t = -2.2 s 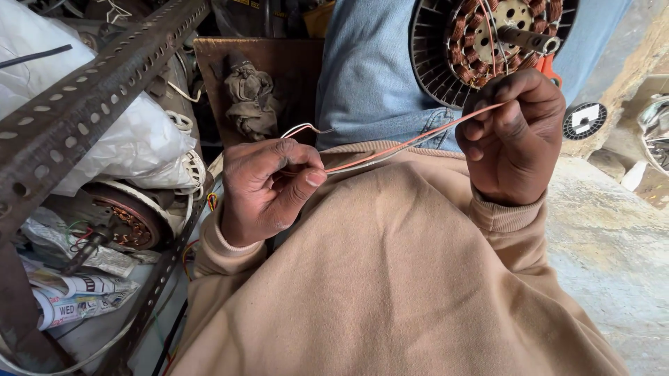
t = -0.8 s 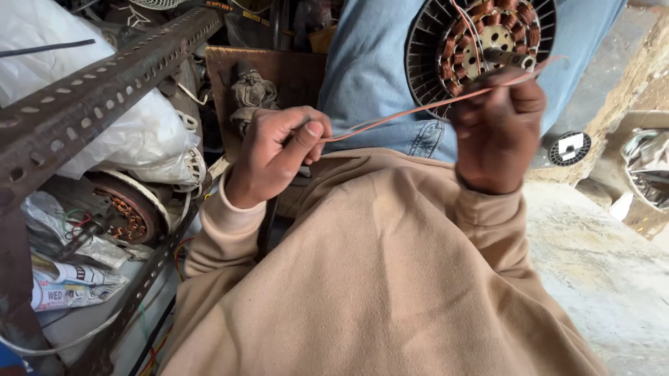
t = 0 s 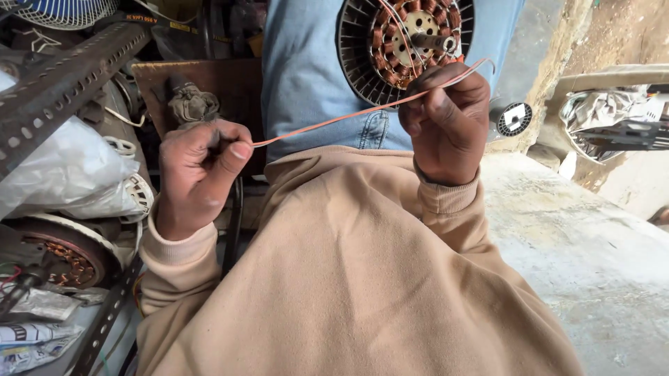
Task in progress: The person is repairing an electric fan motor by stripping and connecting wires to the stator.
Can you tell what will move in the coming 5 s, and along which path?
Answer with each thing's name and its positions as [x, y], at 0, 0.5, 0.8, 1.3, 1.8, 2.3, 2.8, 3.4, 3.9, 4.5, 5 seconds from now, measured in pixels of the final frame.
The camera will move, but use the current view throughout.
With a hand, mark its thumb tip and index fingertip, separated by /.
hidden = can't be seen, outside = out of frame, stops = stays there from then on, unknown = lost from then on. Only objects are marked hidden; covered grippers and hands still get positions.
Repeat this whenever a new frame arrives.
orange and white wires: [345, 117] [353, 116] [347, 117] [360, 99] [352, 100] [340, 100] [300, 82] [219, 85] [176, 96] [206, 101] [193, 97]
orange-handled scissors: [460, 61] [460, 61] [460, 61] [460, 61] [460, 61] [463, 57] [539, 68] [235, 115] [246, 118] [252, 136] [254, 124]
left hand: [250, 145]/[249, 148] [251, 153]/[260, 162] [249, 157]/[261, 167] [284, 110]/[273, 82] [348, 127]/[345, 136] [333, 121]/[338, 132] [284, 105]/[289, 121] [209, 112]/[222, 116] [203, 121]/[216, 126] [207, 135]/[221, 139] [191, 119]/[205, 135]
right hand: [437, 94]/[431, 95] [444, 89]/[434, 88] [444, 82]/[435, 84] [400, 105]/[399, 96] [376, 139]/[372, 95] [444, 90]/[468, 59] [502, 90]/[506, 76] [266, 164]/[239, 105] [277, 131]/[246, 106] [287, 172]/[256, 132] [280, 154]/[251, 133]

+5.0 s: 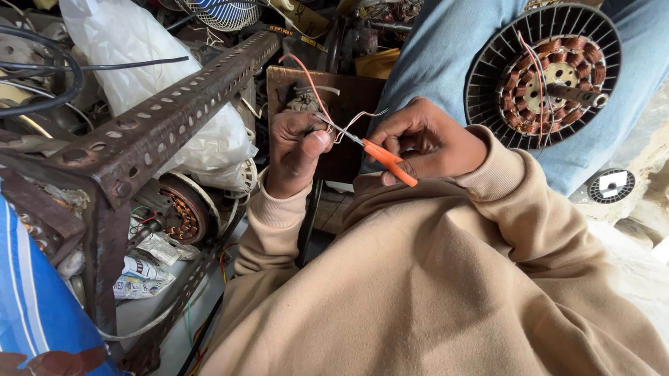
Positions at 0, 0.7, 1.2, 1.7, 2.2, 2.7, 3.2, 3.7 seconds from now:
orange and white wires: [327, 117] [370, 123] [404, 148] [534, 126] [537, 93] [538, 88] [501, 188] [406, 121]
orange-handled scissors: [371, 149] [423, 111] [494, 162] [633, 172] [600, 136] [604, 138] [574, 189] [508, 203]
left hand: [324, 136]/[323, 149] [335, 108]/[351, 133] [336, 106]/[357, 115] [492, 88]/[487, 81] [511, 29]/[508, 23] [516, 26]/[505, 23] [497, 183]/[490, 167] [393, 130]/[392, 134]
right hand: [387, 179]/[366, 156] [399, 142]/[409, 92] [461, 186]/[464, 157] [585, 179]/[619, 161] [564, 150]/[581, 133] [561, 155]/[580, 132] [530, 200]/[522, 170] [483, 223]/[474, 187]

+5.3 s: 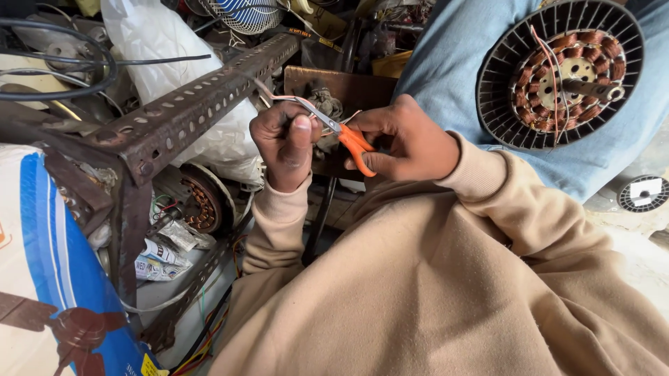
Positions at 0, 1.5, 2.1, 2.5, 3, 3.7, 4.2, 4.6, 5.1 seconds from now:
orange and white wires: [308, 108] [349, 116] [335, 109] [452, 156] [521, 152] [506, 154] [502, 138] stops
orange-handled scissors: [345, 136] hidden [591, 107] [580, 109] [600, 104] [600, 104] [584, 196] [546, 193] [542, 190]
left hand: [304, 121]/[309, 131] [357, 115]/[351, 114] [337, 110]/[334, 106] [436, 129]/[429, 146] [544, 175]/[534, 172] [509, 158]/[505, 165] [503, 149]/[497, 143] [512, 162]/[508, 153] [507, 159]/[503, 151]

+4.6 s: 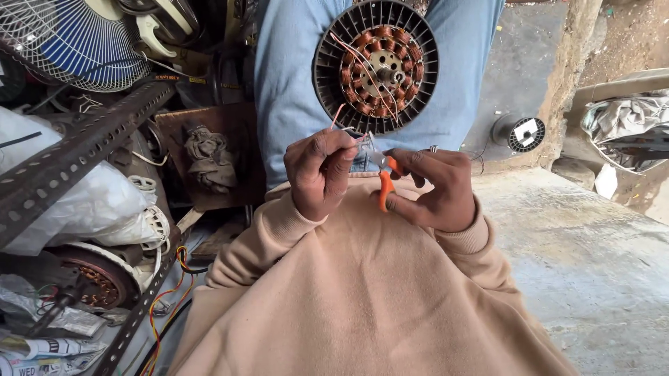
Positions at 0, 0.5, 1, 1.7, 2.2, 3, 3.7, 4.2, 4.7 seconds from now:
orange and white wires: [340, 127] [343, 126] [341, 123] [347, 130] [348, 135] [335, 150] [348, 153] [346, 149] [375, 158]
orange-handled scissors: [385, 167] [380, 166] [378, 160] [377, 165] [393, 167] [390, 190] [426, 152] [487, 86] [511, 78]
left hand: [356, 146]/[349, 140] [353, 145]/[350, 139] [355, 143]/[354, 132] [356, 151]/[360, 148] [360, 155]/[364, 148] [316, 151]/[332, 144] [329, 149]/[339, 146] [322, 144]/[330, 143] [361, 144]/[366, 148]
right hand: [381, 195]/[388, 154] [378, 192]/[382, 151] [375, 186]/[383, 146] [375, 191]/[382, 147] [389, 193]/[390, 164] [392, 203]/[394, 157] [412, 165]/[424, 135] [459, 99]/[501, 62] [473, 89]/[523, 55]

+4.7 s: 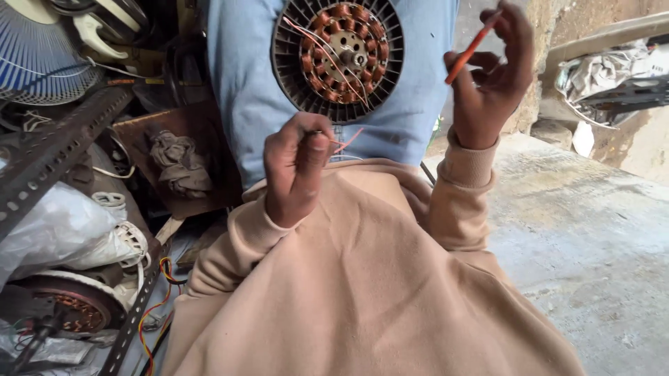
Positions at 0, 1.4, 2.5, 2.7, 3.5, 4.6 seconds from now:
orange and white wires: [341, 146] [299, 120] [322, 145] [315, 146] [304, 155] [277, 173]
orange-handled scissors: [476, 42] [331, 156] [352, 153] [359, 153] [366, 116] [551, 32]
left hand: [323, 134]/[331, 136] [299, 132]/[299, 128] [312, 140]/[323, 135] [313, 141]/[323, 137] [326, 155]/[328, 153] [228, 164]/[245, 160]
right hand: [440, 57]/[487, 14] [337, 181]/[333, 144] [352, 186]/[342, 149] [367, 185]/[352, 149] [345, 151]/[357, 115] [543, 48]/[552, 30]

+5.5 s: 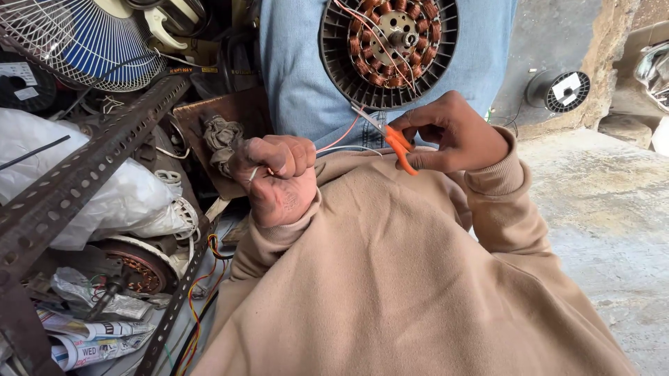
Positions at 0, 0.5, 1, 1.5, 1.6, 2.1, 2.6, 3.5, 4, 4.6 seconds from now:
orange and white wires: [320, 150] [340, 148] [341, 153] [332, 159] [331, 158] [342, 162] [332, 165] [280, 153] [274, 153] [325, 164]
orange-handled scissors: [391, 136] [386, 143] [379, 144] [378, 151] [380, 151] [406, 127] [477, 127] [587, 62] [362, 139] [372, 148]
left hand: [263, 191]/[279, 174] [363, 126]/[361, 115] [357, 130]/[351, 121] [356, 142]/[354, 132] [356, 144]/[355, 134] [368, 145]/[361, 141] [363, 149]/[360, 150] [237, 157]/[251, 149] [230, 185]/[245, 175] [348, 127]/[346, 116]
right hand: [410, 162]/[392, 130] [387, 171]/[381, 139] [384, 163]/[381, 128] [376, 168]/[377, 134] [376, 175]/[376, 137] [381, 137]/[392, 115] [463, 122]/[487, 90] [546, 73]/[578, 50] [359, 175]/[361, 140] [376, 176]/[369, 139]

